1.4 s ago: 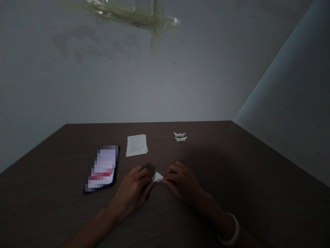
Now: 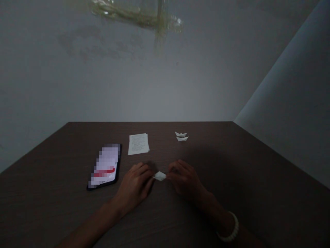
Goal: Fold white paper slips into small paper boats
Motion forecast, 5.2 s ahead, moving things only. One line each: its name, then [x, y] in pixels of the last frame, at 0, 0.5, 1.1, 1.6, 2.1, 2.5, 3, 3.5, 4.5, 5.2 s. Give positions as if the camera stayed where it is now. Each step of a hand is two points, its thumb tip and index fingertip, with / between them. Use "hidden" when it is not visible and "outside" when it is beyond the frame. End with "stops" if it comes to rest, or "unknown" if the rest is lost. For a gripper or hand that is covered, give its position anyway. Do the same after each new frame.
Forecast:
left hand: [153, 178]/[155, 179] [155, 177]/[158, 175] [155, 179]/[157, 182] [153, 177]/[158, 181] [155, 184]/[160, 180] [159, 187]/[161, 180] [159, 187]/[160, 187] [160, 187]/[162, 188] [157, 184]/[162, 187] [156, 186]/[156, 192]
right hand: [171, 174]/[168, 180] [169, 176]/[168, 182] [165, 180]/[164, 178] [165, 179]/[165, 179] [166, 178]/[166, 181] [165, 177]/[166, 180] [169, 176]/[164, 180] [168, 178]/[161, 180] [162, 180]/[163, 181] [164, 180]/[162, 179]

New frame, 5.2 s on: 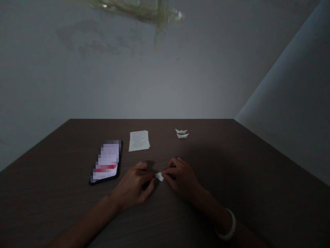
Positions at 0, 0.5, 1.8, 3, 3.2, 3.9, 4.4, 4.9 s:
left hand: [155, 181]/[155, 186] [154, 180]/[152, 185] [159, 185]/[160, 181] [156, 182]/[162, 184] [156, 182]/[163, 185] [160, 186]/[163, 190] [161, 185]/[164, 189] [161, 186]/[165, 187]
right hand: [164, 175]/[161, 174] [164, 174]/[162, 174] [166, 176]/[164, 176] [167, 178]/[168, 181] [168, 178]/[169, 181] [168, 178]/[168, 181] [168, 179]/[165, 177] [166, 181]/[164, 180]

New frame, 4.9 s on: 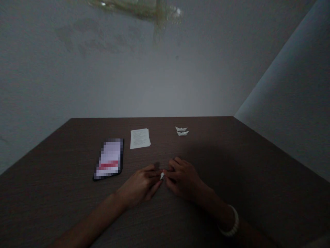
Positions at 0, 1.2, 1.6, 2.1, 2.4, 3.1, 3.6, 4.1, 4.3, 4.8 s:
left hand: [162, 182]/[166, 182] [158, 180]/[158, 184] [160, 186]/[167, 180] [159, 183]/[157, 184] [159, 182]/[156, 185] [159, 175]/[160, 174] [158, 176]/[158, 173] [157, 175]/[156, 179] [156, 176]/[156, 181] [155, 174]/[155, 178]
right hand: [167, 177]/[165, 176] [168, 174]/[165, 173] [168, 174]/[165, 173] [168, 174]/[164, 172] [167, 174]/[165, 173] [168, 175]/[168, 172] [164, 177]/[167, 174] [165, 175]/[162, 174] [165, 174]/[162, 174] [170, 170]/[168, 168]

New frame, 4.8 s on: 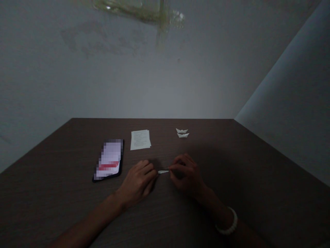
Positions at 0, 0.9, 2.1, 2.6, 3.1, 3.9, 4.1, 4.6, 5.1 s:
left hand: [156, 175]/[156, 179] [152, 171]/[154, 172] [158, 170]/[159, 172] [160, 172]/[162, 173] [159, 173]/[163, 170] [156, 172]/[159, 165] [156, 172]/[160, 170] [157, 176]/[163, 174] [158, 177]/[165, 177]
right hand: [171, 171]/[169, 169] [170, 171]/[167, 174] [163, 176]/[161, 174] [162, 180]/[159, 174] [163, 178]/[160, 172] [164, 176]/[159, 166] [164, 175]/[159, 166] [165, 173]/[161, 171] [168, 174]/[163, 172]

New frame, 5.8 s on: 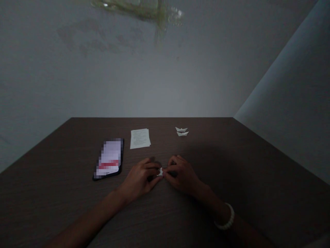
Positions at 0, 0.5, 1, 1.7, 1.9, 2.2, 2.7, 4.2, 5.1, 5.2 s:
left hand: [162, 176]/[162, 178] [162, 176]/[161, 170] [162, 176]/[160, 170] [158, 176]/[159, 171] [158, 176]/[160, 169] [159, 175]/[160, 169] [160, 173]/[157, 180] [159, 169]/[155, 177] [159, 169]/[158, 170] [159, 171]/[158, 172]

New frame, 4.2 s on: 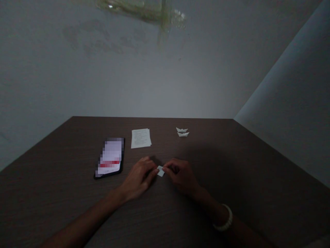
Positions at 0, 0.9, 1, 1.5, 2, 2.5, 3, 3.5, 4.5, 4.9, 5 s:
left hand: [159, 169]/[155, 177] [159, 169]/[159, 170] [159, 171]/[159, 172] [159, 172]/[162, 171] [157, 171]/[161, 171] [158, 172]/[161, 169] [160, 174]/[161, 169] [159, 174]/[162, 168] [158, 171]/[160, 171] [158, 173]/[162, 174] [158, 173]/[162, 175]
right hand: [164, 168]/[164, 170] [164, 170]/[163, 170] [164, 170]/[163, 170] [164, 171]/[163, 172] [161, 175]/[163, 174] [163, 176]/[164, 173] [166, 181]/[163, 181] [166, 181]/[164, 183] [164, 170]/[163, 171] [164, 172]/[162, 173] [164, 173]/[162, 175]

